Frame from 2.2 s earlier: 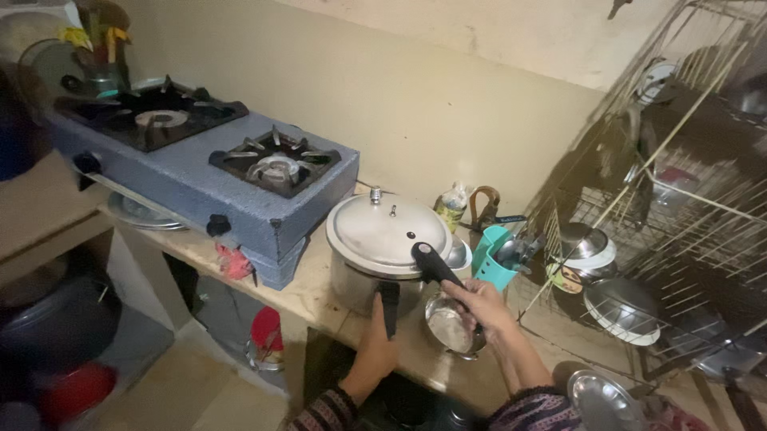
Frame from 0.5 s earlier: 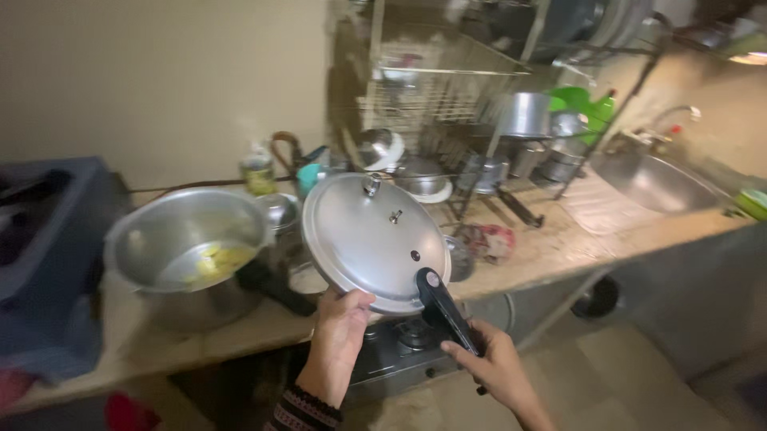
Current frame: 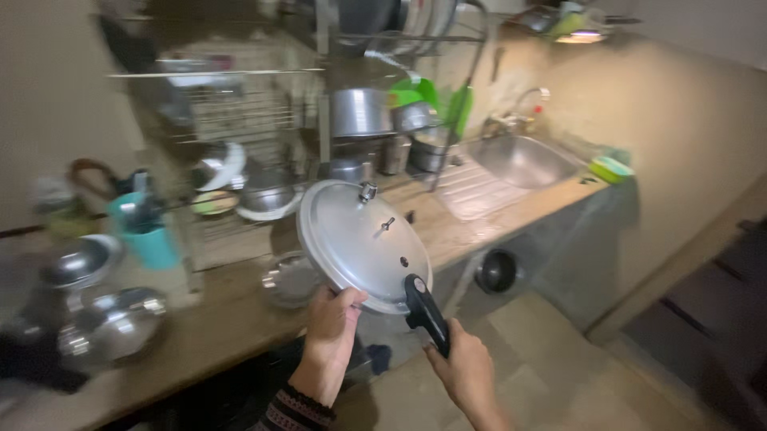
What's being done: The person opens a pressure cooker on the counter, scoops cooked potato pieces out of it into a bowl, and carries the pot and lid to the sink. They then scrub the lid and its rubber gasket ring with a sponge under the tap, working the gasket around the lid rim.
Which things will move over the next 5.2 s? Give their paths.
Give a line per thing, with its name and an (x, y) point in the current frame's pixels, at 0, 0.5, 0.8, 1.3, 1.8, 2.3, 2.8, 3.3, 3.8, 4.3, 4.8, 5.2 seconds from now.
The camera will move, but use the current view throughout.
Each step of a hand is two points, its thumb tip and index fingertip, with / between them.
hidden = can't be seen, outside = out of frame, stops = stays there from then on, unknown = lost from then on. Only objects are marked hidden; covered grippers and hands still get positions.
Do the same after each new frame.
pressure cooker lid with black handle: (364, 247) (493, 193) (522, 172) (527, 177) (505, 164) (488, 165) (480, 171) (483, 169) (487, 163) stops
left hand: (361, 290)/(360, 270) (469, 224)/(463, 209) (481, 223)/(479, 226) (498, 211)/(492, 209) (491, 191)/(476, 190) (490, 192)/(474, 194) (472, 198)/(453, 200) (471, 191)/(456, 185) (498, 191)/(497, 185) (492, 205)/(488, 195) (451, 232)/(440, 219) (427, 227)/(413, 205)
right hand: (427, 345)/(445, 334) (514, 283)/(515, 291) (540, 247)/(543, 258) (553, 236)/(555, 241) (539, 204)/(538, 204) (534, 193)/(522, 189) (528, 195)/(520, 189) (528, 201)/(516, 190) (523, 177)/(516, 175) (498, 199)/(489, 195) (455, 228)/(441, 219) (415, 208)/(403, 195)

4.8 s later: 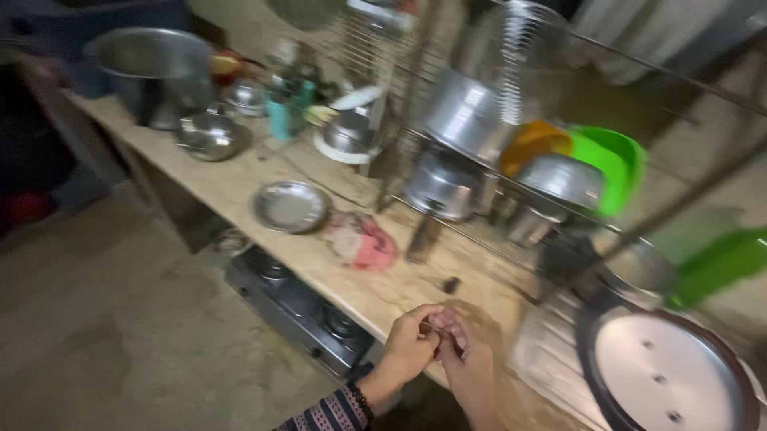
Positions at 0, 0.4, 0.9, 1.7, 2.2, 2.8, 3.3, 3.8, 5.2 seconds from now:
aluminium pressure cooker pot: (153, 69) (153, 69) (153, 69) (153, 69) (153, 69) (153, 69) (153, 69) (164, 56) (173, 65)
wire skimmer with steel handle: (515, 60) (515, 60) (532, 83) (430, 99) (227, 88) (134, 18) (123, 0) (114, 5) (112, 17)
left hand: (434, 335)/(444, 312) (383, 284)/(397, 251) (477, 219)/(488, 200) (358, 224)/(381, 200) (183, 192)/(198, 172) (184, 129)/(196, 132) (149, 112)/(148, 107) (149, 70)/(150, 57) (155, 84)/(159, 75)
right hand: (444, 338)/(445, 313) (405, 260)/(414, 238) (479, 197)/(501, 193) (388, 236)/(402, 225) (268, 200)/(273, 203) (208, 124)/(220, 123) (202, 88)/(212, 84) (190, 96)/(202, 92) (184, 118)/(196, 114)

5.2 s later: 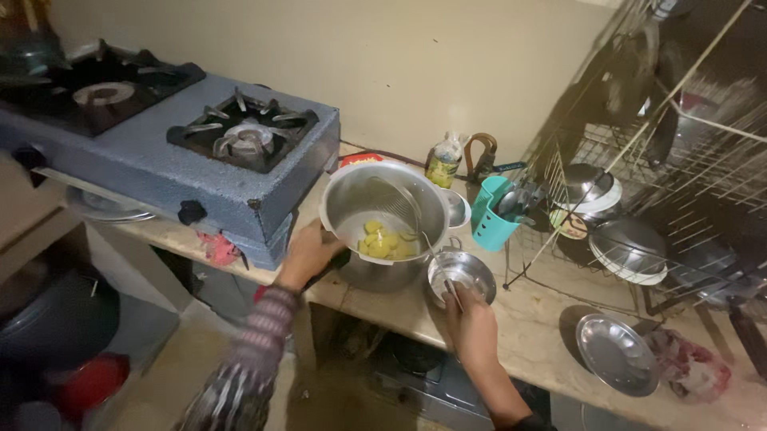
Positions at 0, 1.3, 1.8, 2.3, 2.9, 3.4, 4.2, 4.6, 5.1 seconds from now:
wire skimmer with steel handle: (400, 213) (403, 231) (398, 226) (389, 224) (394, 224) (396, 232) (387, 241) (395, 244) (400, 246)
left hand: (344, 243)/(331, 224) (373, 319)/(368, 326) (370, 317)/(360, 292) (367, 318)/(350, 278) (359, 324)/(341, 288) (360, 320)/(344, 298) (355, 321)/(338, 289) (358, 321)/(345, 300) (363, 319)/(341, 292)
right hand: (448, 296)/(452, 284) (468, 298)/(470, 284) (472, 293)/(472, 274) (461, 265)/(451, 247) (477, 242)/(462, 230) (464, 255)/(476, 253) (451, 284)/(447, 294) (457, 291)/(453, 302) (462, 295)/(456, 305)

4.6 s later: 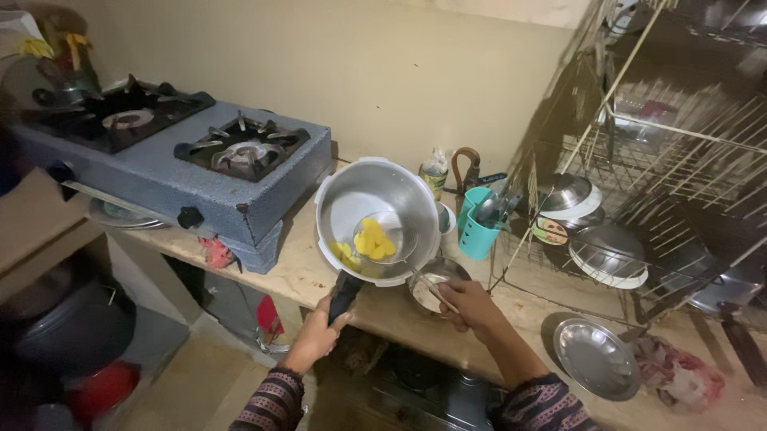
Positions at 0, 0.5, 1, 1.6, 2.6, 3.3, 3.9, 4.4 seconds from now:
wire skimmer with steel handle: (383, 242) (388, 243) (390, 246) (458, 255) (466, 274) (381, 221) (377, 245) (382, 243)
right hand: (442, 287)/(439, 298) (446, 289)/(441, 300) (453, 290)/(448, 300) (532, 327)/(520, 322) (517, 353)/(520, 335) (450, 268)/(448, 254) (444, 247)/(440, 239) (453, 235)/(447, 230)

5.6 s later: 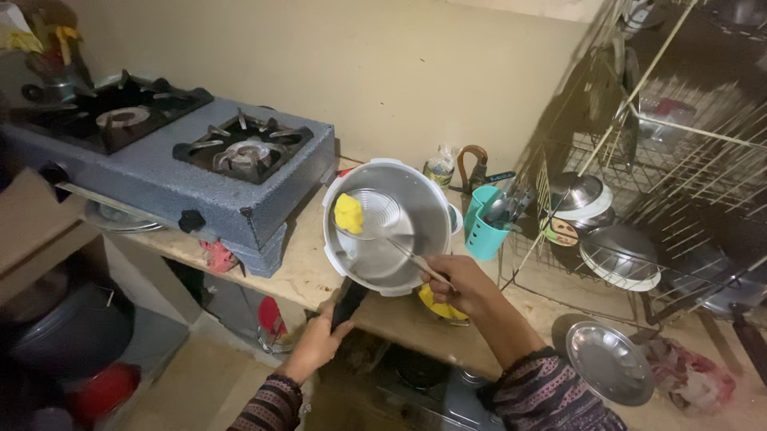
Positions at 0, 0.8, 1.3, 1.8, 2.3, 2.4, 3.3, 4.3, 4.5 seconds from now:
aluminium pressure cooker pot: (387, 227) (380, 226) (384, 225) (383, 226) (388, 226) (387, 225) (370, 221) stops
wire skimmer with steel handle: (372, 217) (382, 244) (361, 238) (368, 209) (384, 229) (390, 226) (456, 240) (480, 279) (481, 277)
left hand: (350, 321)/(337, 300) (347, 323)/(333, 306) (352, 322)/(340, 317) (352, 321)/(338, 297) (355, 322)/(340, 298) (355, 321)/(341, 304) (349, 296)/(342, 279) stops
right hand: (432, 258)/(427, 267) (447, 267)/(444, 265) (415, 263)/(411, 265) (437, 247)/(431, 258) (446, 278)/(435, 279) (450, 282)/(441, 281) (544, 331)/(529, 320) (536, 374)/(540, 349) (537, 375)/(540, 351)

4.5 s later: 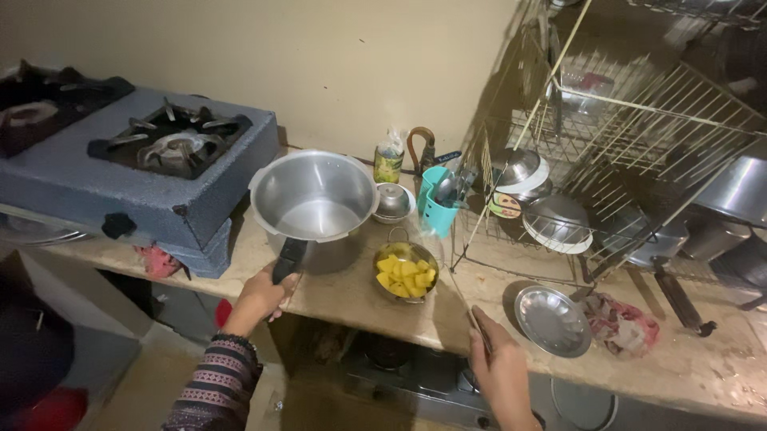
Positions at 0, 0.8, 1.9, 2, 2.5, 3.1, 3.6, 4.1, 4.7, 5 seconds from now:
aluminium pressure cooker pot: (314, 207) (314, 205) (327, 206) (328, 207) (326, 206) (417, 242) (644, 392) outside outside outside
wire skimmer with steel handle: (422, 249) (348, 195) (328, 211) (328, 212) (335, 212) (426, 245) (644, 392) outside outside outside
left hand: (295, 276)/(285, 263) (297, 277)/(288, 264) (282, 206)/(270, 194) (281, 208)/(272, 194) (278, 206)/(268, 184) (363, 244)/(351, 225) (579, 369)/(563, 327) outside outside outside
right hand: (475, 333)/(477, 311) (386, 242)/(384, 217) (369, 228)/(385, 222) (371, 230)/(382, 224) (386, 235)/(385, 227) (502, 273)/(501, 262) outside outside outside outside

